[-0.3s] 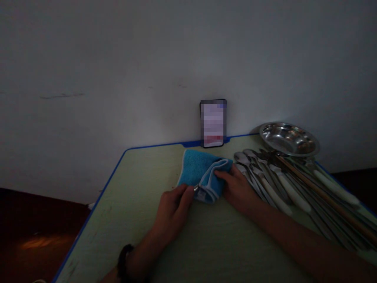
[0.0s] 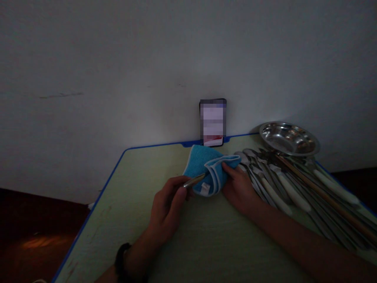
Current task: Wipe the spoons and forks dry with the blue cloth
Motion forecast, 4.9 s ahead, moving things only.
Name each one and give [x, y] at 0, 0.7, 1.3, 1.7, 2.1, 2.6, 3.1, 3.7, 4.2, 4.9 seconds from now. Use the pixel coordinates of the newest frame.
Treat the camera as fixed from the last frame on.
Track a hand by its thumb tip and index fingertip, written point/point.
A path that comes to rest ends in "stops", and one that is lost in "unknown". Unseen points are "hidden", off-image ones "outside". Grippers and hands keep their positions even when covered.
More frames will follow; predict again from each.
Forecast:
blue cloth: [207, 168] [201, 181] [217, 220] [226, 220] [265, 204] [246, 221] [261, 214] [220, 181] [202, 171] [208, 169]
short steel spoon: [202, 178] [211, 173] [199, 186] [200, 193] [217, 186] [222, 203] [208, 184] [169, 173] [201, 188] [207, 187]
left hand: [183, 188]/[189, 183] [206, 202]/[186, 172] [169, 187]/[168, 156] [185, 190]/[188, 174] [197, 203]/[193, 180] [207, 212]/[209, 185] [188, 184]/[188, 167] [170, 169]/[178, 167] [203, 193]/[203, 206] [206, 199]/[205, 214]
right hand: [222, 162]/[222, 157] [212, 172]/[208, 173] [206, 195]/[204, 197] [207, 197]/[205, 203] [240, 184]/[241, 185] [218, 207]/[227, 208] [233, 191]/[243, 196] [225, 152]/[218, 157] [214, 166]/[203, 165] [215, 168]/[209, 167]

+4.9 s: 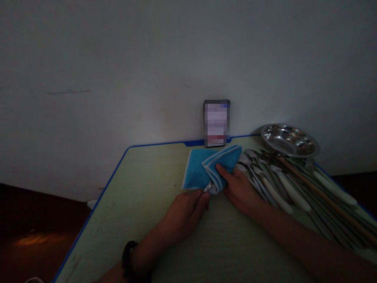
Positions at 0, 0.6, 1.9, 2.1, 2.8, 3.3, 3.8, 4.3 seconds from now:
blue cloth: [211, 167] [214, 168] [218, 164] [218, 164] [209, 171] [213, 168] [215, 167] [213, 194]
short steel spoon: [210, 185] [213, 184] [211, 172] [212, 174] [210, 186] [214, 184] [214, 183] [225, 195]
left hand: [209, 196]/[208, 211] [208, 202]/[199, 220] [196, 183]/[194, 199] [194, 189]/[197, 202] [207, 201]/[204, 211] [203, 214]/[192, 224] [206, 208]/[198, 219] [184, 182]/[185, 189]
right hand: [218, 166]/[212, 166] [225, 159]/[217, 160] [234, 155]/[223, 154] [234, 155]/[224, 154] [217, 168]/[213, 165] [225, 159]/[220, 159] [224, 161]/[220, 160] [214, 177]/[213, 180]

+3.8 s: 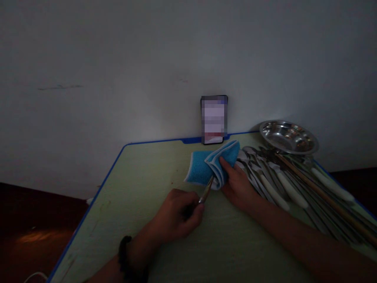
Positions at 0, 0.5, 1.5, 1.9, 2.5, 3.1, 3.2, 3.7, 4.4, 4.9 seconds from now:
blue cloth: [212, 165] [209, 192] [203, 201] [210, 202] [253, 194] [248, 200] [254, 198] [256, 186] [312, 156] [304, 159]
short steel spoon: [211, 181] [222, 193] [215, 203] [199, 177] [217, 176] [217, 185] [218, 184] [202, 169] [229, 200] [239, 194]
left hand: [202, 206]/[194, 217] [180, 180]/[181, 187] [187, 180]/[188, 190] [170, 169]/[172, 177] [185, 191]/[186, 165] [195, 200]/[195, 175] [193, 198]/[193, 174] [172, 177]/[175, 159] [239, 172]/[229, 174] [244, 170]/[222, 176]
right hand: [221, 158]/[217, 157] [210, 174]/[210, 178] [198, 186]/[201, 190] [203, 187]/[214, 195] [239, 180]/[247, 183] [230, 188]/[233, 191] [237, 185]/[241, 189] [239, 170]/[244, 177] [322, 137]/[307, 140] [312, 143]/[303, 144]

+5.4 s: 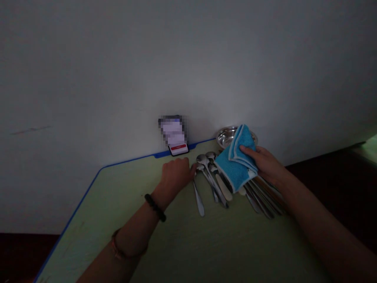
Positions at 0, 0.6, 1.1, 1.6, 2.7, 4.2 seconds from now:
blue cloth: [237, 160] [235, 160] [235, 162] [234, 163] [236, 162] [228, 170]
long steel spoon: [210, 177] [210, 177] [210, 177] [210, 178] [212, 177] [179, 182]
left hand: [200, 164]/[188, 170] [212, 159]/[203, 157] [208, 160]/[203, 157] [210, 163]/[201, 169] [208, 168]/[210, 172] [174, 172]/[175, 167]
right hand: [239, 148]/[236, 151] [238, 150]/[234, 151] [236, 151]/[233, 153] [236, 151]/[233, 154] [239, 150]/[235, 152] [229, 157]/[225, 158]

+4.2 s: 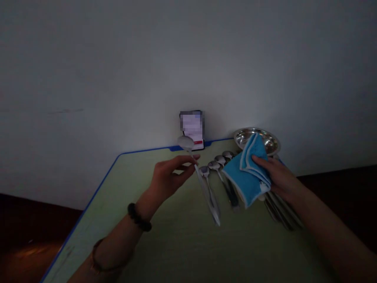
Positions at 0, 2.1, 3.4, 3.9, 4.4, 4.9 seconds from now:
blue cloth: [248, 171] [196, 146] [205, 140] [186, 156] [177, 184] [202, 185]
long steel spoon: [200, 177] [187, 161] [194, 160] [194, 161] [184, 173] [174, 158]
left hand: [196, 166]/[197, 161] [182, 165]/[179, 182] [181, 172]/[170, 193] [166, 173]/[155, 198] [153, 144]/[155, 158] [140, 143]/[145, 134]
right hand: [250, 158]/[246, 159] [201, 139]/[200, 148] [210, 132]/[211, 138] [189, 144]/[191, 154] [172, 166]/[181, 177] [191, 171]/[204, 177]

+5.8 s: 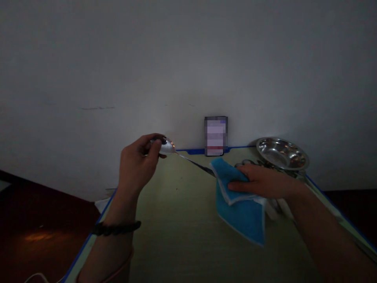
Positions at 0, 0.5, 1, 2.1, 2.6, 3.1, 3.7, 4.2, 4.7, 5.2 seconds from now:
blue cloth: [238, 201] [222, 196] [224, 198] [230, 148] [234, 148] [226, 152] [228, 155] [223, 155] [230, 170] [224, 169]
long steel spoon: [196, 164] [215, 171] [217, 174] [226, 170] [224, 169] [217, 168] [218, 171] [214, 171] [208, 174] [208, 177]
left hand: [162, 142]/[165, 138] [191, 149]/[195, 147] [188, 147]/[192, 143] [219, 203]/[200, 222] [220, 175]/[219, 186] [216, 174]/[210, 184] [217, 177]/[207, 189] [215, 177]/[204, 188] [206, 179]/[193, 192] [203, 179]/[189, 196]
right hand: [230, 187]/[237, 191] [218, 182]/[226, 188] [218, 180]/[219, 187] [239, 143]/[239, 145] [237, 144]/[240, 141] [231, 151]/[231, 152] [236, 146]/[237, 163] [229, 152]/[225, 150] [228, 154]/[235, 167] [232, 178]/[222, 163]

